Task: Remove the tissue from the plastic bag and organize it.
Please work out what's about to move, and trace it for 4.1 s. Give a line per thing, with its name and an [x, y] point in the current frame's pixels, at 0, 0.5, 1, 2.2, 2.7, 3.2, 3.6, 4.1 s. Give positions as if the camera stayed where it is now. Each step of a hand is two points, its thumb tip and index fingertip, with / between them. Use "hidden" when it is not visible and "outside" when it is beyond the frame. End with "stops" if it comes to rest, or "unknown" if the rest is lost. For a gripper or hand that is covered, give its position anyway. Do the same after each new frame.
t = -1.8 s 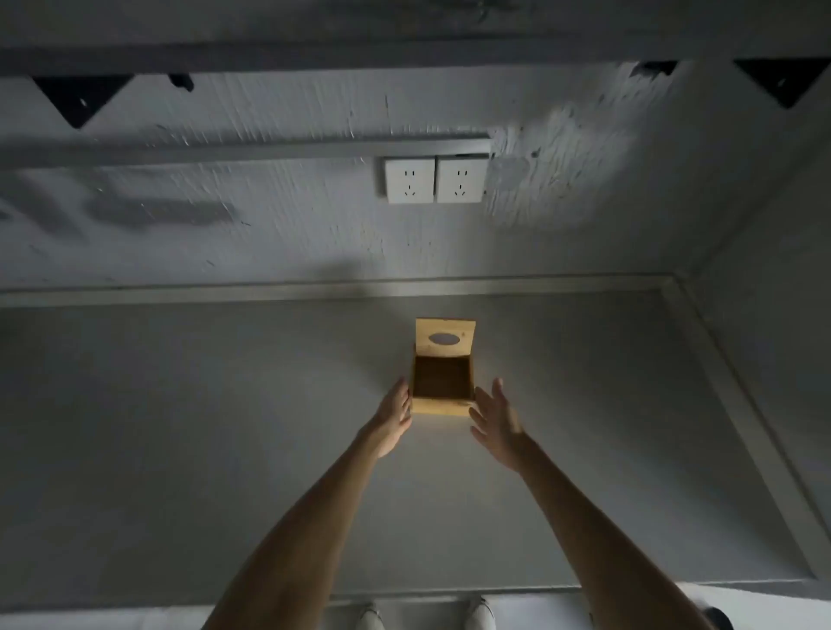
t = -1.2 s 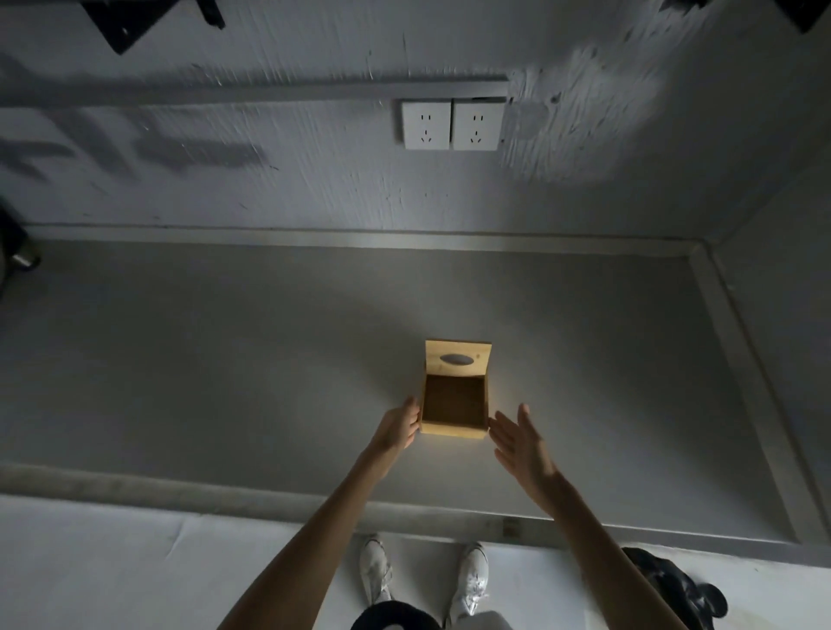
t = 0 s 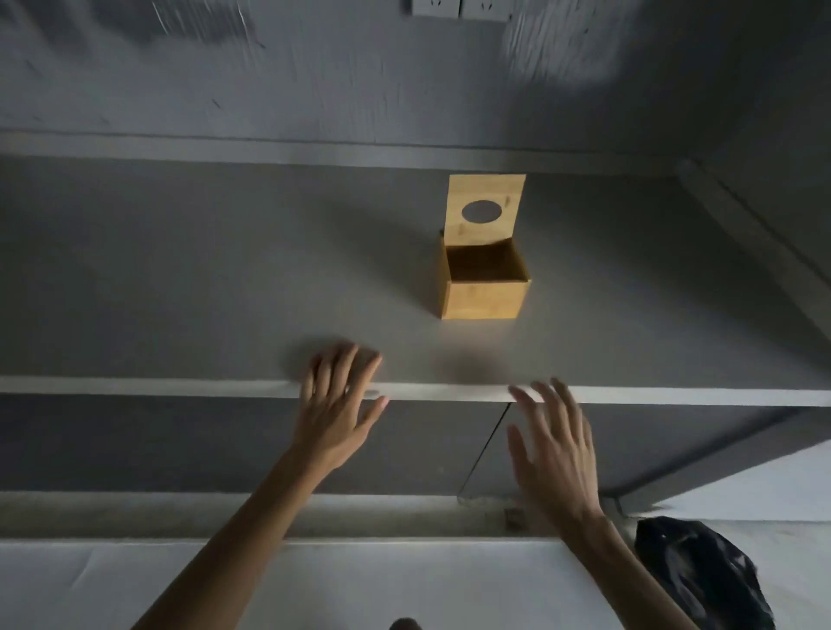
dark grey cabinet door: [383, 448] [383, 448] [384, 471] [375, 592] [391, 578] [382, 545] [408, 558] [420, 573]
clear plastic bag: hidden hidden hidden [363, 392] [363, 392] [363, 392] [405, 409] [535, 521]
white tissue stack: hidden hidden hidden [346, 369] [346, 369] [346, 369] [378, 392] [479, 474]
left hand: [383, 398]/[373, 362] [388, 389]/[368, 356] [384, 391]/[375, 354] [373, 558]/[376, 576] [405, 527]/[390, 556] [410, 502]/[394, 533] [417, 498]/[406, 517] [445, 525]/[445, 490]
right hand: [512, 427]/[513, 392] [482, 461]/[471, 457] [459, 404]/[477, 375] [409, 431]/[406, 426] [360, 389]/[378, 372] [373, 384]/[366, 363] [397, 390]/[393, 389] [537, 461]/[510, 446]

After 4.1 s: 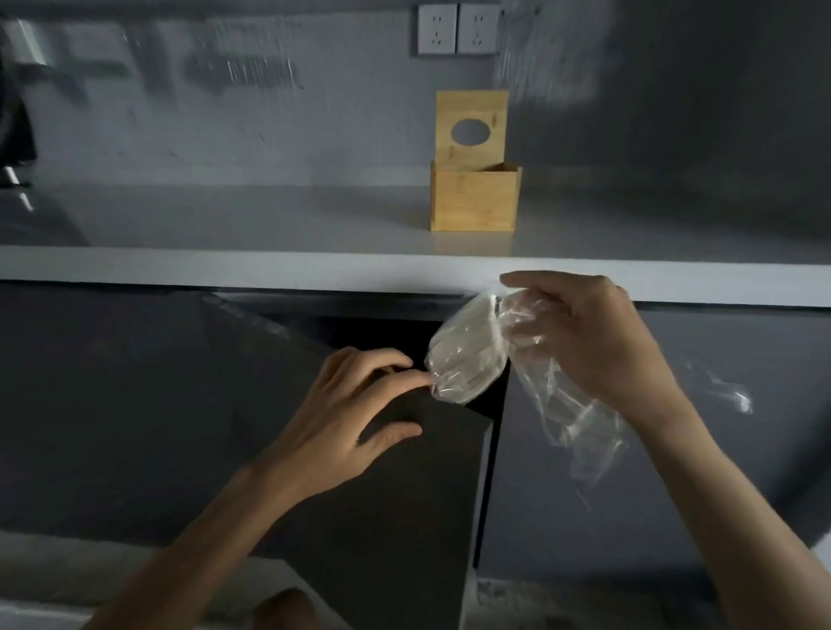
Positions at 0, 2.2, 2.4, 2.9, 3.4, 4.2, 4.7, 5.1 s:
dark grey cabinet door: [370, 481] outside hidden hidden hidden hidden hidden hidden
clear plastic bag: [545, 377] outside outside outside outside outside outside outside
white tissue stack: [466, 348] outside outside outside outside outside outside outside
left hand: [418, 424]/[420, 377] outside outside outside outside outside outside outside
right hand: [543, 317]/[502, 285] outside outside outside outside outside outside outside

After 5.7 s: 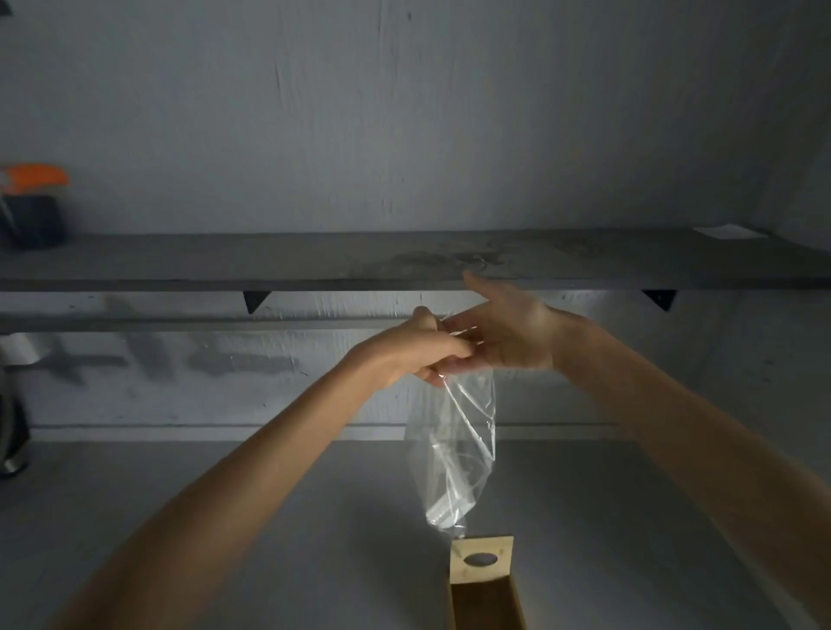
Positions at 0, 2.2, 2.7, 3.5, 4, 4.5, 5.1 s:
clear plastic bag: [454, 435] [423, 587] outside [385, 577] [411, 465] [397, 471] [413, 467]
white tissue stack: [448, 491] [419, 583] [398, 598] [361, 539] [349, 418] [358, 432] [355, 416]
left hand: [472, 352]/[456, 347] [409, 597]/[409, 589] [389, 582]/[393, 597] [354, 520]/[350, 546] [319, 408]/[327, 397] [327, 425]/[325, 394] [320, 397]/[323, 358]
right hand: [457, 281]/[433, 345] outside unknown

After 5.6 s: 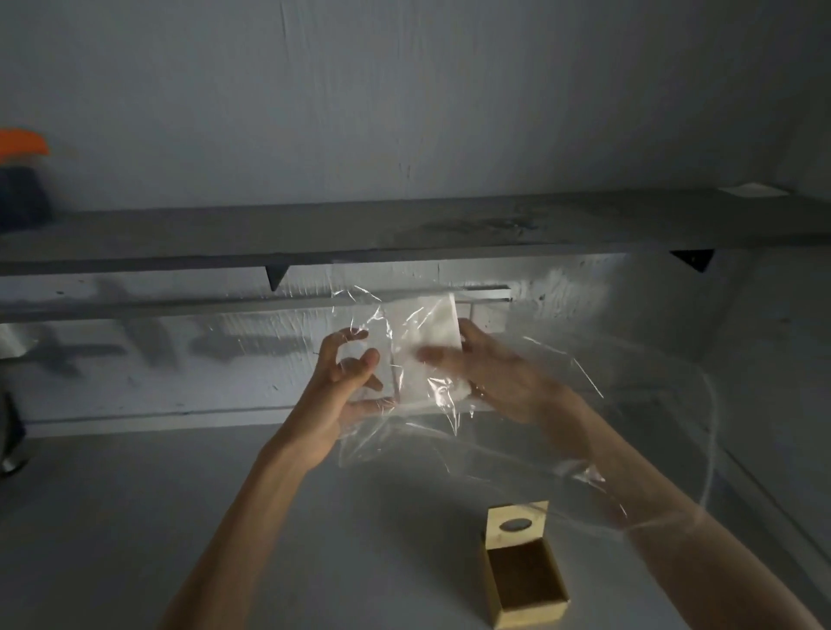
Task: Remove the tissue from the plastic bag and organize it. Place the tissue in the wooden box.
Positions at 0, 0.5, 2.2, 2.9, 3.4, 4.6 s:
clear plastic bag: [513, 416] [489, 385] [388, 480] [395, 509] stops
white tissue stack: [426, 351] [465, 348] [546, 398] [566, 299] [648, 416] [638, 627]
left hand: [379, 357]/[369, 337] [357, 346]/[342, 344] [442, 441]/[452, 444] [563, 314]/[515, 247] [641, 441]/[617, 362] outside/[608, 596]
right hand: [417, 352]/[421, 334] [463, 349]/[457, 326] [541, 393]/[527, 385] [598, 336]/[629, 277] [656, 450]/[647, 390] outside/[646, 575]

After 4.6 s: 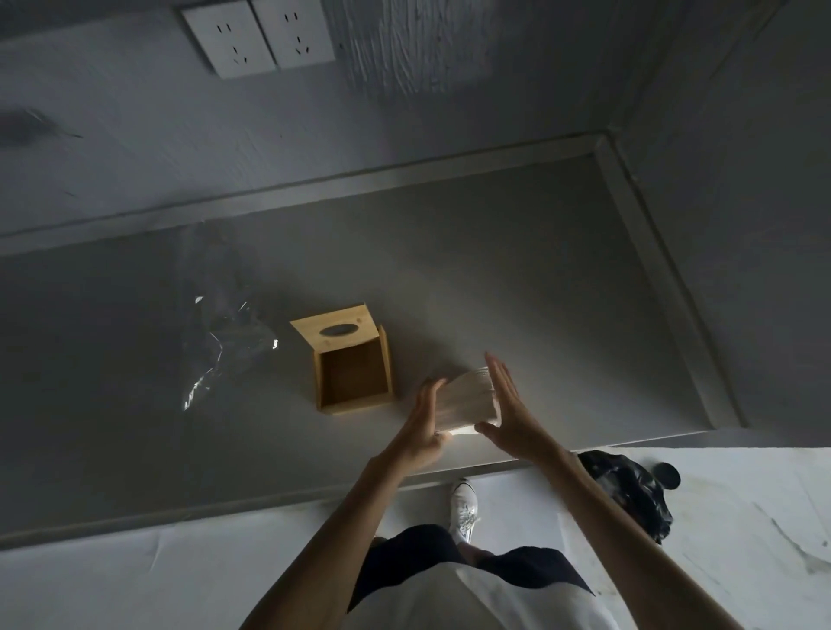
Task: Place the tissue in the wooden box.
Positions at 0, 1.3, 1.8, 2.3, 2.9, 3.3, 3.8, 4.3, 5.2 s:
white tissue stack: [465, 401] [476, 378] [477, 398] [438, 454] [424, 449] [334, 408] [318, 422] [348, 368] [357, 381]
left hand: [447, 432]/[443, 378] [458, 390]/[442, 368] [452, 420]/[456, 387] [410, 478]/[410, 432] [408, 463]/[402, 439] [316, 410]/[320, 384] [282, 422]/[304, 396] [282, 353]/[271, 346] [297, 318]/[316, 311]
right hand: [475, 425]/[487, 357] [495, 384]/[504, 364] [495, 416]/[517, 380] [462, 469]/[456, 433] [450, 453]/[448, 431] [320, 469]/[324, 394] [283, 421]/[310, 373] [342, 356]/[319, 331] [352, 373]/[357, 370]

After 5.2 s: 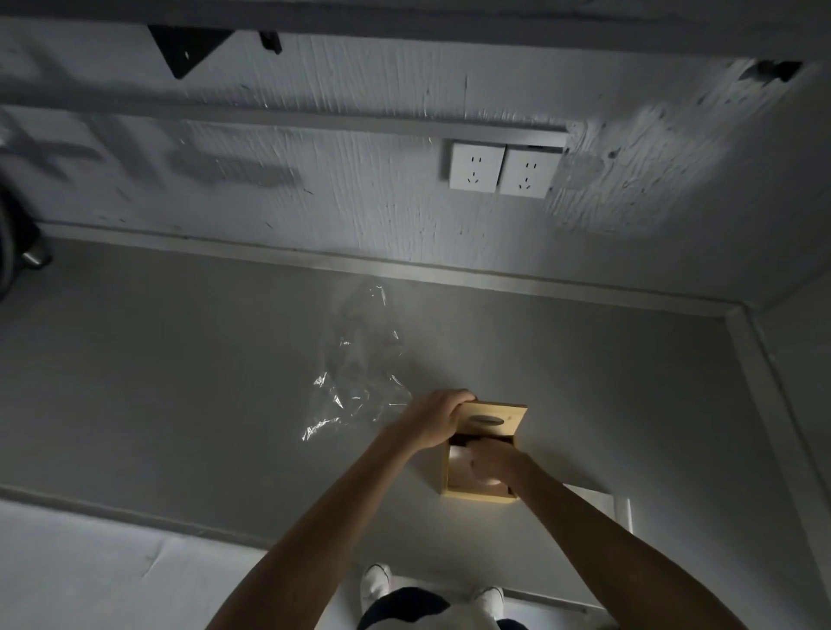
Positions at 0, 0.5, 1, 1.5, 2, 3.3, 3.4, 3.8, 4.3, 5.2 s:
white tissue stack: [601, 507] [601, 507] [601, 507] [601, 507] [601, 507] [598, 526] [597, 525] [602, 532] [578, 531] [486, 460]
left hand: [460, 401]/[472, 398] [461, 405]/[472, 405] [457, 409]/[471, 408] [456, 434]/[443, 395] [446, 480]/[448, 466] [579, 535]/[575, 504] [578, 540]/[574, 497] [579, 535]/[579, 505] [566, 524]/[566, 500] [449, 416]/[476, 393]
right hand: [478, 463]/[476, 460] [471, 464]/[468, 455] [467, 473]/[462, 461] [484, 475]/[471, 452] [504, 486]/[514, 480] [620, 547]/[623, 515] [622, 548]/[622, 508] [622, 550]/[623, 524] [605, 531]/[589, 471] [495, 437]/[482, 416]

